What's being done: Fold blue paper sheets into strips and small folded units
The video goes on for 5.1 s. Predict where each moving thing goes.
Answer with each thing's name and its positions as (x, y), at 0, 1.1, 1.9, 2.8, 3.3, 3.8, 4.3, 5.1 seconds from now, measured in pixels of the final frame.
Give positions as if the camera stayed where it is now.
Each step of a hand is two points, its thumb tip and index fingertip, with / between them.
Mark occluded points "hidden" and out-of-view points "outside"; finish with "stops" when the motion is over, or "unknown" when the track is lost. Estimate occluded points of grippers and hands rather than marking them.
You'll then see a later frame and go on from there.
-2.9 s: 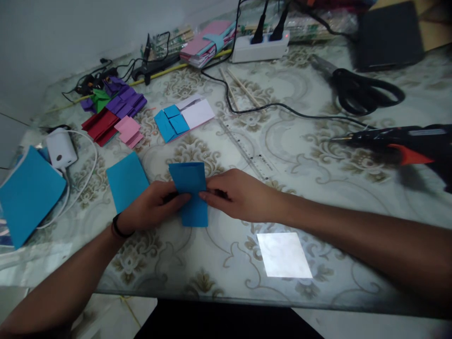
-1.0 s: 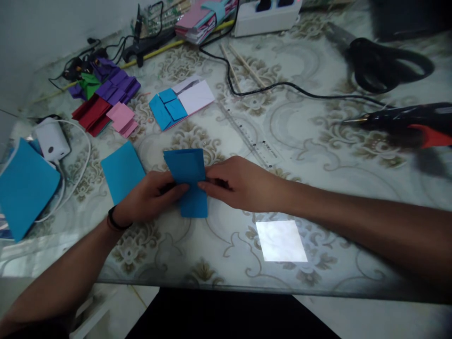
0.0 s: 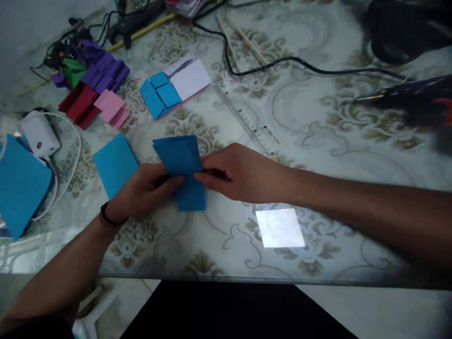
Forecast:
left hand: (184, 180)/(182, 186) (184, 180)/(187, 186) (184, 180)/(177, 191) (183, 180)/(177, 192) (183, 181)/(175, 192) (183, 180)/(175, 193) (184, 182)/(184, 189) (185, 181)/(190, 184)

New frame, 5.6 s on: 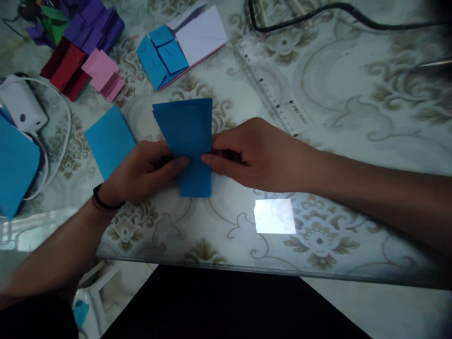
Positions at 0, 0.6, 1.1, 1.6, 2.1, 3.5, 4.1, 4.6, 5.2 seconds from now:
folded blue paper strip: (190, 145) (191, 140) (191, 135) (192, 133) (193, 134) (196, 142) (197, 145) stops
left hand: (188, 163)/(189, 170) (189, 162)/(193, 165) (191, 161)/(194, 164) (188, 157)/(191, 162) (188, 159)/(184, 163) (192, 163)/(195, 162) (193, 162)/(197, 162) (195, 163)/(194, 162) (193, 163)/(193, 162)
right hand: (203, 160)/(232, 166) (204, 161)/(235, 166) (204, 159)/(237, 165) (205, 158)/(240, 166) (206, 158)/(239, 165) (208, 158)/(228, 162) (209, 157)/(227, 164) stops

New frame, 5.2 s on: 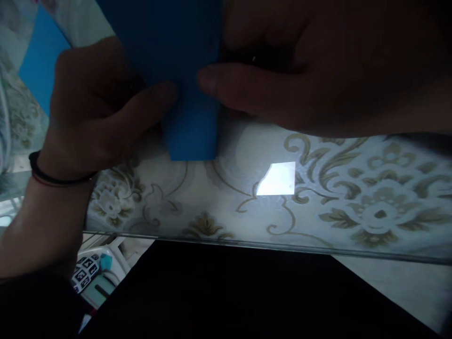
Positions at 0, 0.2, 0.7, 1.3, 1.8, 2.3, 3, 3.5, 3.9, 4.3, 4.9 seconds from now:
folded blue paper strip: (179, 54) (178, 52) (178, 52) (166, 16) (161, 15) (165, 52) (165, 58) (167, 60) (166, 59) (164, 56) (164, 56)
right hand: (211, 77)/(241, 93) (212, 74)/(252, 90) (211, 79)/(253, 94) (199, 81)/(264, 86) (196, 85)/(265, 88) (193, 84)/(253, 92) (192, 85)/(251, 90) (190, 85)/(252, 90) (192, 84)/(252, 89) (193, 83)/(256, 88) (193, 83)/(251, 94)

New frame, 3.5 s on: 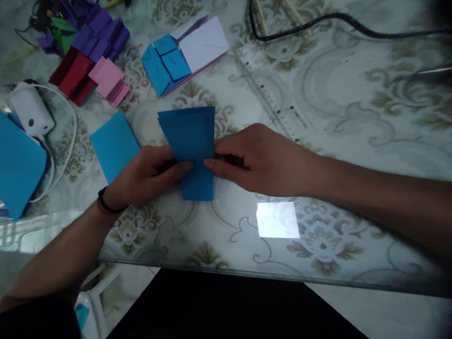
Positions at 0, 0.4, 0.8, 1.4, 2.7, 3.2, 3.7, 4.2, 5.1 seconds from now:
folded blue paper strip: (194, 152) (193, 151) (193, 150) (193, 150) (195, 137) (195, 136) (192, 160) stops
left hand: (191, 168)/(195, 171) (191, 167)/(193, 172) (190, 168)/(189, 175) (190, 168)/(189, 175) (193, 166)/(196, 167) (193, 164)/(189, 170) (191, 166)/(184, 177) (189, 166)/(181, 179) (190, 166)/(179, 180)

